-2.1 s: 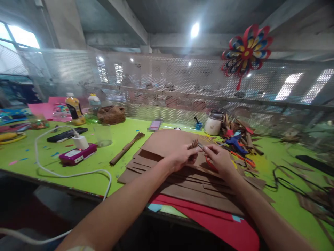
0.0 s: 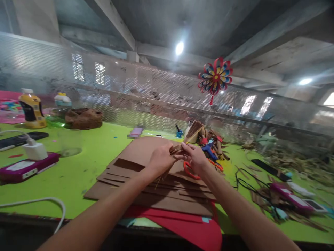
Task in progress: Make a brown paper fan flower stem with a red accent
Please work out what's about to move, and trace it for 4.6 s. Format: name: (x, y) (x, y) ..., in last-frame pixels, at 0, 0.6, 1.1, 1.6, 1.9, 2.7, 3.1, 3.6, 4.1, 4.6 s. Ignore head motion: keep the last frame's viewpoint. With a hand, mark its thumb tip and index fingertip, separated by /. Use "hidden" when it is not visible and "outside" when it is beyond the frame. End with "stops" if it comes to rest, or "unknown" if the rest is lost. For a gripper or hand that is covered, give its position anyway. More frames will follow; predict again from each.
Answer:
folded brown paper fan with yellow string: (180, 149) (178, 157) (177, 159) (178, 157) (178, 157) (181, 159) (180, 160) (182, 154) (179, 155) (178, 153)
short brown paper stem pieces: (174, 149) (165, 148) (170, 153) stops
left hand: (183, 155)/(174, 154) (177, 152)/(182, 157) (180, 158)/(183, 158) (181, 158)/(183, 159) (181, 159)/(182, 161) (179, 158)/(183, 160) (180, 161)/(184, 158) (181, 156)/(181, 157) (184, 161)/(182, 160) (183, 160)/(181, 157)
right hand: (182, 144)/(180, 148) (184, 150)/(177, 148) (183, 151)/(176, 152) (184, 151)/(178, 153) (183, 152)/(178, 153) (186, 150)/(177, 151) (184, 153)/(176, 151) (184, 148)/(182, 150) (181, 150)/(179, 152) (184, 148)/(179, 150)

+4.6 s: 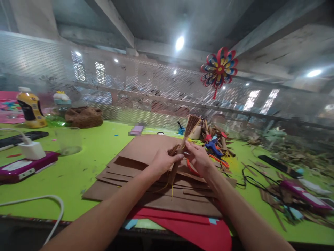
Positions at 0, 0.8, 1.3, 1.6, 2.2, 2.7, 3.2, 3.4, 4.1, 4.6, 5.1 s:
folded brown paper fan with yellow string: (181, 149) (182, 149) (182, 152) (171, 144) (169, 141) (169, 143) (168, 144) (169, 144) (176, 152) (184, 158) (186, 158)
short brown paper stem pieces: (173, 150) (174, 151) (173, 150) (163, 142) (161, 143) (161, 141) (160, 140) (160, 139) (170, 146) (178, 152) (177, 150)
left hand: (187, 157)/(185, 154) (185, 156)/(185, 155) (185, 155)/(186, 155) (176, 147)/(175, 146) (175, 145)/(166, 144) (172, 144)/(172, 144) (169, 142)/(171, 145) (169, 141)/(172, 144) (180, 151)/(185, 152) (186, 158)/(191, 161) (185, 153)/(189, 157)
right hand: (187, 144)/(182, 147) (189, 144)/(184, 145) (189, 143)/(184, 147) (181, 148)/(181, 154) (171, 157)/(170, 157) (178, 157)/(176, 161) (179, 165)/(179, 169) (181, 169)/(181, 173) (192, 140)/(186, 144) (198, 135)/(191, 142) (197, 137)/(194, 142)

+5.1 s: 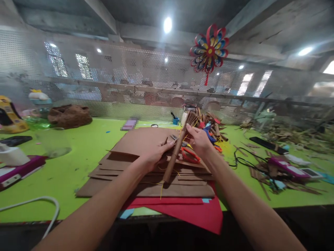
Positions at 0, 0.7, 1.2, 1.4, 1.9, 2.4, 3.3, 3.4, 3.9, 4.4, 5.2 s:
folded brown paper fan with yellow string: (177, 147) (176, 149) (158, 134) (156, 133) (159, 136) (168, 145) (171, 145) (172, 147) (175, 144) (176, 142) (171, 144)
short brown paper stem pieces: (168, 141) (169, 143) (148, 130) (147, 129) (150, 130) (160, 139) (157, 140) (157, 140) (151, 137) (162, 143) (165, 143)
left hand: (176, 143)/(180, 146) (178, 146)/(181, 146) (159, 131)/(162, 132) (157, 130)/(161, 133) (160, 132)/(163, 133) (172, 142)/(173, 144) (169, 142)/(173, 145) (169, 142)/(171, 146) (163, 137)/(162, 140) (173, 148)/(176, 147) (177, 148)/(177, 146)
right hand: (187, 126)/(185, 131) (180, 128)/(178, 136) (170, 151)/(164, 148) (167, 150)/(167, 157) (163, 158)/(166, 167) (173, 134)/(172, 142) (177, 133)/(171, 139) (177, 133)/(170, 139) (181, 132)/(175, 136) (183, 130)/(178, 133) (176, 135)/(172, 137)

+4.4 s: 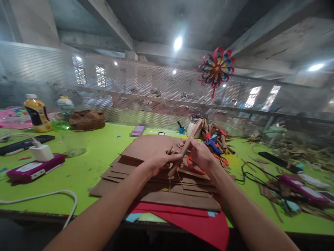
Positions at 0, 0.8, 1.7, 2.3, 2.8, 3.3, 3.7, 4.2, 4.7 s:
folded brown paper fan with yellow string: (184, 150) (179, 152) (167, 142) (167, 141) (165, 140) (165, 139) (169, 141) (175, 142) (179, 149)
short brown paper stem pieces: (170, 150) (173, 150) (159, 136) (159, 135) (158, 134) (158, 135) (162, 139) (168, 143) (171, 147)
left hand: (181, 156)/(183, 155) (184, 156)/(184, 154) (167, 139)/(175, 137) (167, 139)/(175, 135) (166, 138)/(172, 134) (166, 138)/(171, 135) (172, 143)/(172, 144) (179, 148)/(178, 145) (181, 151)/(185, 153)
right hand: (191, 139)/(186, 142) (184, 144)/(180, 145) (172, 161)/(172, 164) (169, 159)/(169, 165) (175, 162)/(173, 169) (174, 172)/(180, 178) (177, 176)/(181, 180) (182, 146)/(183, 154) (183, 144)/(179, 146)

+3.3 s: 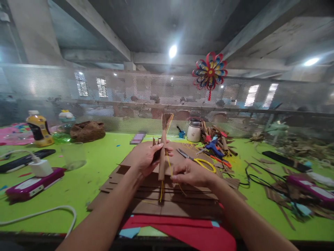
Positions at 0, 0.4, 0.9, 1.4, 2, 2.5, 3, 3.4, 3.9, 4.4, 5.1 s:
folded brown paper fan with yellow string: (163, 146) (167, 148) (173, 148) (177, 156) (178, 157) (179, 156) (179, 156) (179, 153) (180, 155) (180, 154) (166, 149)
short brown paper stem pieces: (156, 142) (159, 146) (166, 151) (169, 154) (170, 156) (170, 155) (170, 156) (169, 155) (170, 155) (171, 156) (158, 148)
left hand: (163, 145)/(169, 141) (170, 150)/(171, 150) (177, 155)/(176, 151) (179, 158)/(183, 159) (181, 160)/(184, 160) (181, 161)/(183, 159) (184, 163)/(184, 158) (183, 161)/(181, 156) (184, 164)/(183, 159) (182, 159)/(182, 160) (168, 149)/(169, 151)
right hand: (173, 180)/(179, 187) (177, 184)/(181, 189) (180, 152)/(182, 160) (180, 150)/(177, 152) (180, 150)/(180, 155) (183, 147)/(179, 153) (184, 148)/(179, 151) (184, 148)/(179, 150) (185, 151)/(181, 149) (184, 152)/(180, 150) (200, 140)/(201, 143)

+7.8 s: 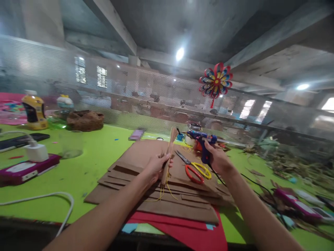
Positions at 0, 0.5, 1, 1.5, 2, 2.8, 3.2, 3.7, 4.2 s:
blue hot glue gun: (202, 141) (184, 150) (191, 154) (188, 154) (188, 154) (188, 155) (189, 155) (190, 155) (198, 155)
right hand: (206, 143)/(198, 142) (190, 152)/(186, 155) (191, 158)/(189, 163) (192, 157)/(190, 162) (192, 157)/(191, 165) (191, 158)/(196, 167) (192, 158)/(196, 166) (191, 160)/(192, 163) (197, 157)/(197, 153)

